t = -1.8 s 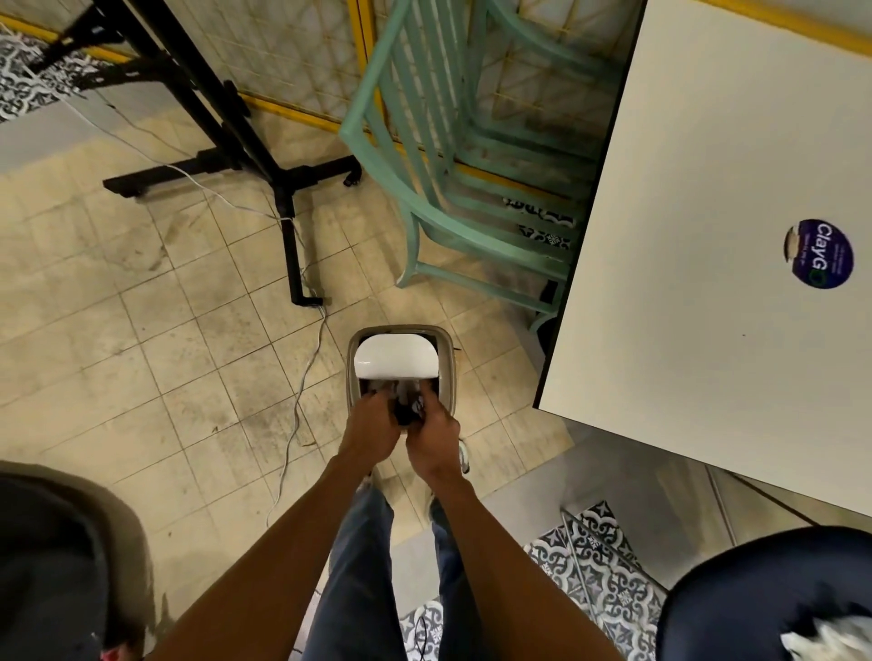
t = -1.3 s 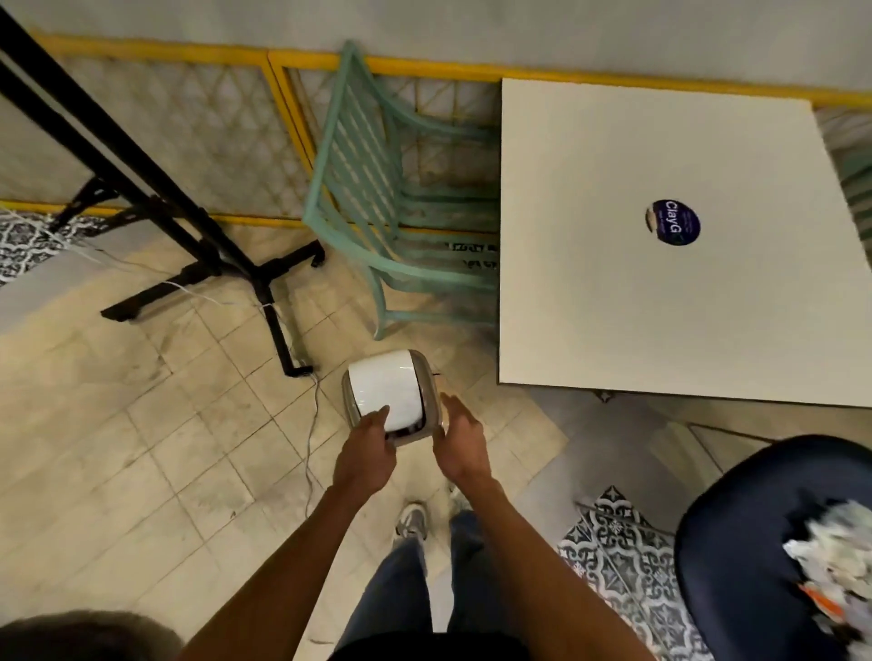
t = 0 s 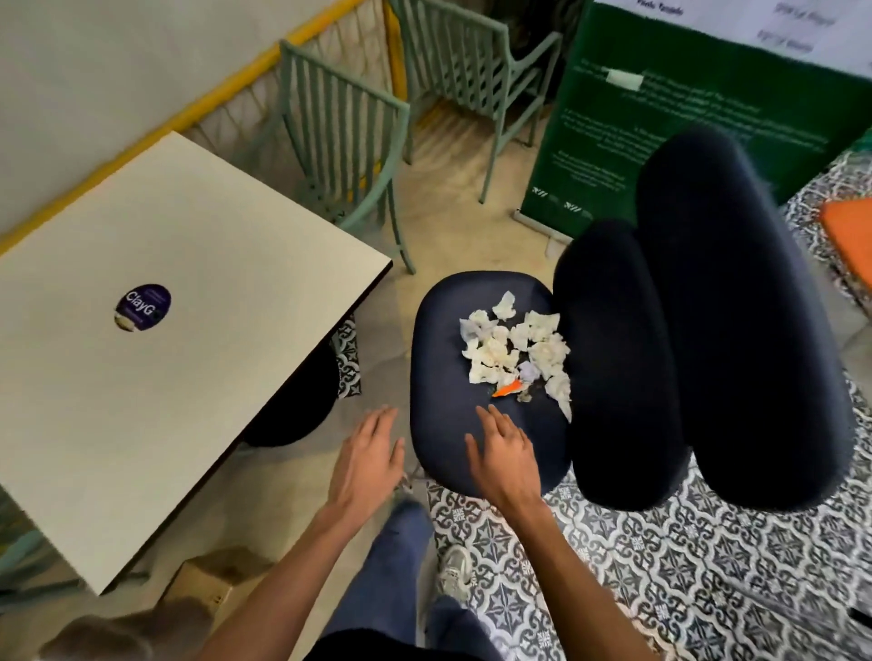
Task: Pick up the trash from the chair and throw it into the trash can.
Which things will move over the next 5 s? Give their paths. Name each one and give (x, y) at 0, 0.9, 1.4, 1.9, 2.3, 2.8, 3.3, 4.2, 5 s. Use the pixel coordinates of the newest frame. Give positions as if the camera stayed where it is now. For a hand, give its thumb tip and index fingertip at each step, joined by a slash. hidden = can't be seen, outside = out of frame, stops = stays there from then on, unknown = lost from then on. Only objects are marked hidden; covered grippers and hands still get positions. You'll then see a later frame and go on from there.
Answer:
small white tissue wad: (481, 372) (481, 372) (481, 371) (474, 361) (462, 344) (344, 423) outside outside outside
bluish-white crumpled paper: (529, 371) (529, 371) (528, 381) (542, 370) (521, 345) (417, 383) (184, 588) outside outside
left hand: (397, 444)/(392, 411) (486, 369)/(478, 358) (486, 360)/(473, 361) (469, 354)/(467, 356) (463, 339)/(467, 337) (372, 432)/(352, 413) outside/(103, 659) outside outside
right hand: (470, 437)/(482, 408) (534, 374)/(533, 361) (527, 391)/(521, 382) (540, 371)/(545, 357) (521, 346)/(522, 328) (415, 401)/(415, 359) (167, 628)/(147, 587) outside outside

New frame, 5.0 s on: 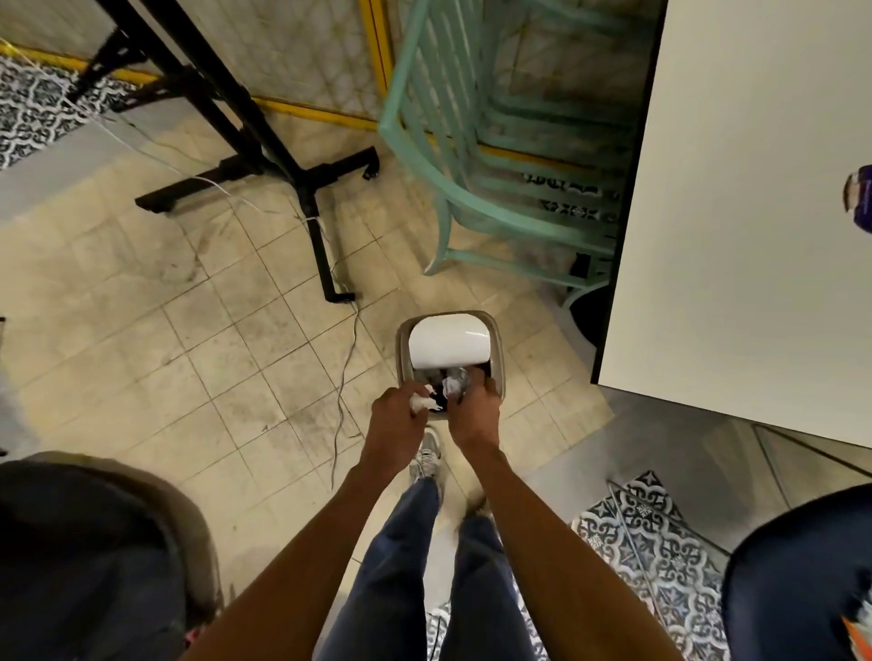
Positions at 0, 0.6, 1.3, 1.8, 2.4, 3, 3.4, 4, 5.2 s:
white swing lid of trash can: (450, 342) (448, 343) (449, 366) stops
small white tissue wad: (424, 401) (456, 382) hidden hidden hidden hidden hidden hidden hidden
orange wrapper with white tissue: (858, 636) (858, 636) (858, 636) (858, 636) (858, 636) (858, 636) (862, 651) outside outside
left hand: (423, 409)/(427, 398) (458, 415)/(460, 372) (530, 493)/(546, 446) (810, 643)/(829, 600) outside outside (863, 654)/outside outside outside
right hand: (453, 395)/(464, 369) (462, 397)/(463, 365) (596, 504)/(619, 470) outside outside outside outside outside outside

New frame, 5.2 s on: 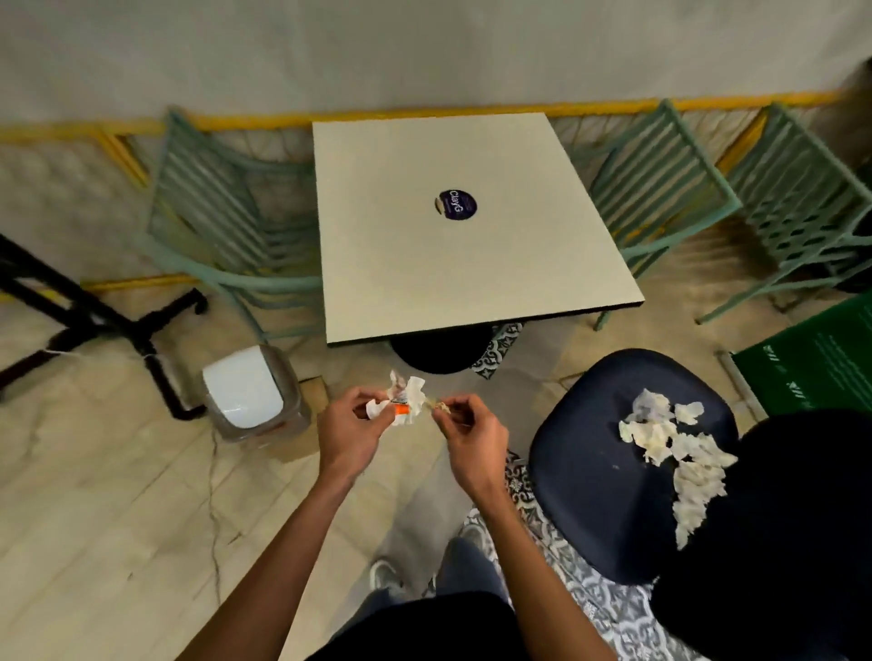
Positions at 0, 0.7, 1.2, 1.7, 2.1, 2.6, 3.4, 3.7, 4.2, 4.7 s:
white swing lid of trash can: (243, 388) (243, 388) (243, 388) (240, 377) (233, 371) (240, 378) (239, 384) (239, 384) (239, 384) hidden
orange wrapper with white tissue: (401, 402) (210, 396) (183, 393) (212, 406) (257, 398) (267, 402) hidden hidden hidden hidden
small brown scrap: (437, 405) (269, 374) (260, 397) hidden hidden hidden hidden hidden hidden hidden
left hand: (400, 410)/(387, 401) (205, 399)/(190, 400) (183, 390)/(169, 393) (205, 406)/(202, 401) (245, 396)/(246, 392) (260, 405)/(256, 401) (240, 396)/(246, 375) (269, 385)/(280, 361) (447, 420)/(457, 395) (589, 435)/(596, 418)
right hand: (437, 414)/(442, 407) (258, 376)/(261, 370) (254, 397)/(251, 394) (245, 401)/(248, 380) (264, 400)/(252, 368) (267, 403)/(265, 369) (287, 387)/(296, 364) (332, 398)/(354, 376) (497, 467)/(523, 458) (642, 493)/(659, 489)

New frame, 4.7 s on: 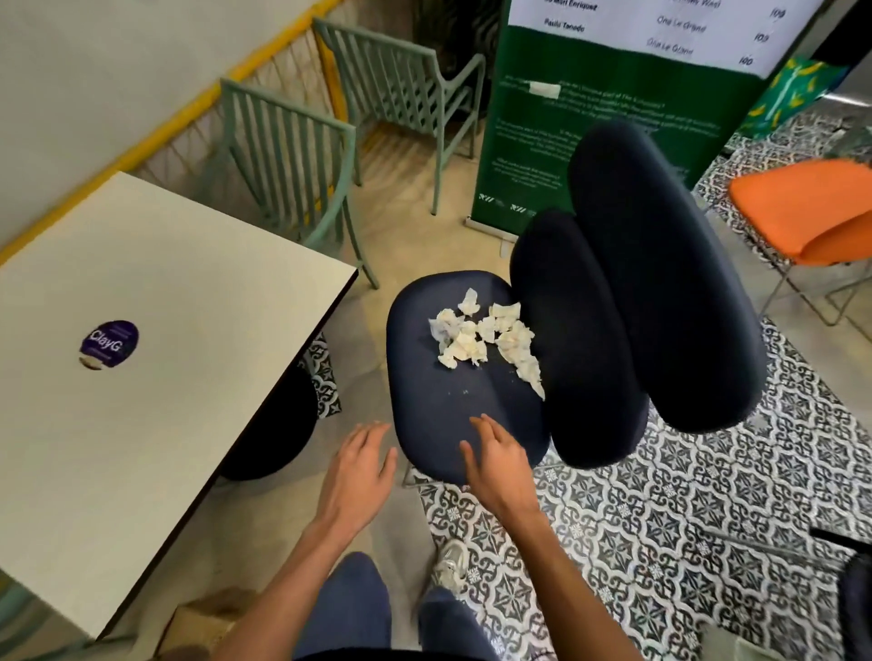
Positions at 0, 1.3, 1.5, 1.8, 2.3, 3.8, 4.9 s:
stained crumpled napkin: (463, 348) (463, 348) (463, 348) (463, 348) (470, 349) (419, 286) outside
folded cream napkin: (505, 312) (505, 312) (505, 312) (505, 312) (505, 312) (473, 277) outside
left hand: (391, 451)/(386, 428) (464, 292)/(465, 285) (472, 311)/(474, 303) (471, 336)/(472, 321) (463, 339)/(470, 330) (422, 287)/(418, 269) outside
right hand: (465, 444)/(476, 422) (514, 313)/(521, 307) (518, 325)/(523, 316) (515, 335)/(514, 315) (515, 350)/(514, 349) (475, 280)/(476, 269) outside

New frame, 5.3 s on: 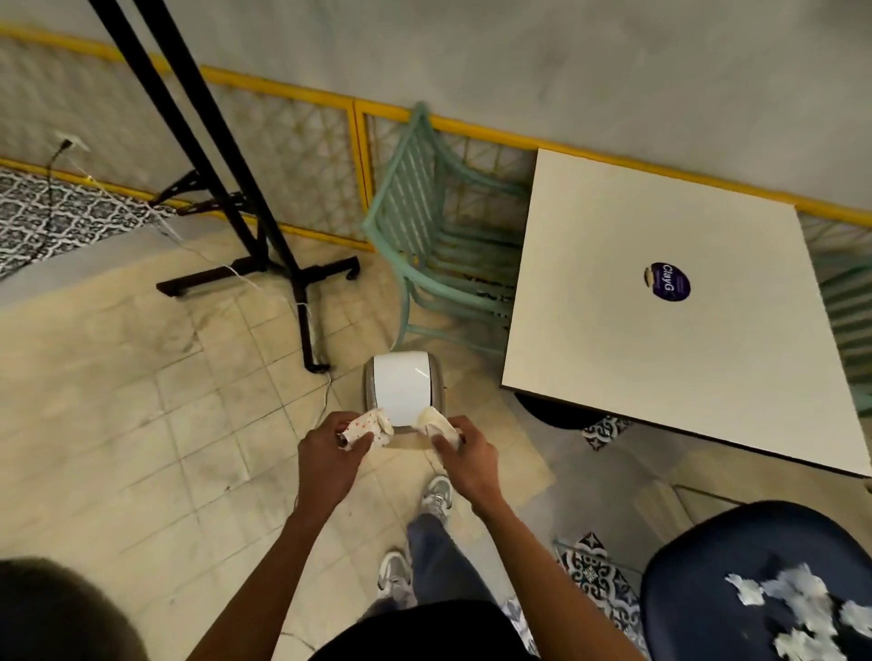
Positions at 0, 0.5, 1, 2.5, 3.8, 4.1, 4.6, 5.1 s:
white swing lid of trash can: (402, 384) (402, 384) (400, 373) (400, 366) hidden hidden hidden hidden
stained crumpled napkin: (368, 429) (369, 397) (375, 397) (410, 401) hidden hidden hidden hidden
folded cream napkin: (437, 425) (420, 407) hidden hidden hidden hidden hidden hidden
crumpled white tissue: (793, 645) (793, 645) (793, 645) (793, 645) (793, 645) (793, 645) (793, 645) (755, 641)
left hand: (370, 441)/(362, 421) (371, 399)/(362, 385) (377, 395)/(370, 383) (406, 402)/(407, 388) (772, 649)/(774, 632) outside outside (787, 634)/(806, 649)
right hand: (434, 431)/(442, 426) (417, 415)/(434, 419) (403, 392)/(423, 405) (430, 396)/(431, 383) outside outside outside outside

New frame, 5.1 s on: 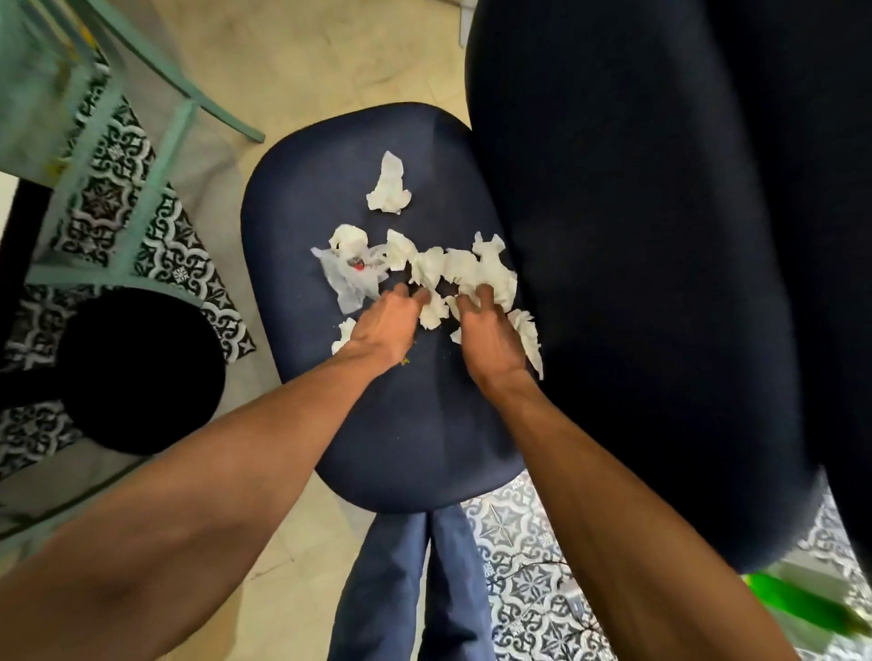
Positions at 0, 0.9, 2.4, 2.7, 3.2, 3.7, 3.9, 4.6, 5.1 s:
crumpled white tissue: (432, 311) (313, 430) outside outside outside outside outside outside hidden
crumpled cream tissue: (461, 322) (428, 409) outside outside outside hidden hidden hidden hidden
left hand: (398, 327)/(420, 300) (303, 467)/(298, 447) outside outside outside outside outside outside outside
right hand: (484, 333)/(466, 298) (422, 436)/(424, 433) outside outside outside outside outside outside outside

